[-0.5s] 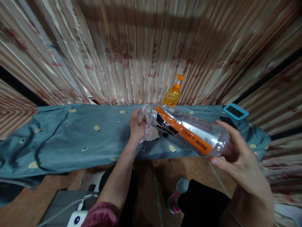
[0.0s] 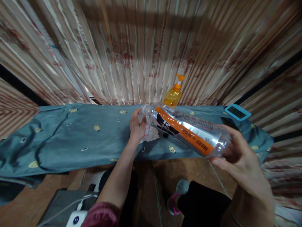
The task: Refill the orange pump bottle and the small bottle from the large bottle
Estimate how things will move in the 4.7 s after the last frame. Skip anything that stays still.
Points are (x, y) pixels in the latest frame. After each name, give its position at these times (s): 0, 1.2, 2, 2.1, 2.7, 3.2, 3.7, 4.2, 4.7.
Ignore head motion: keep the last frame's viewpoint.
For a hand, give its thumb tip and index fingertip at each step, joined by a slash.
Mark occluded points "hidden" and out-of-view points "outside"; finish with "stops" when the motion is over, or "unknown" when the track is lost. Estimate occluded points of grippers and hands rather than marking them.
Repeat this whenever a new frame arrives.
right hand: (205, 155)/(216, 127) (205, 157)/(220, 125) stops

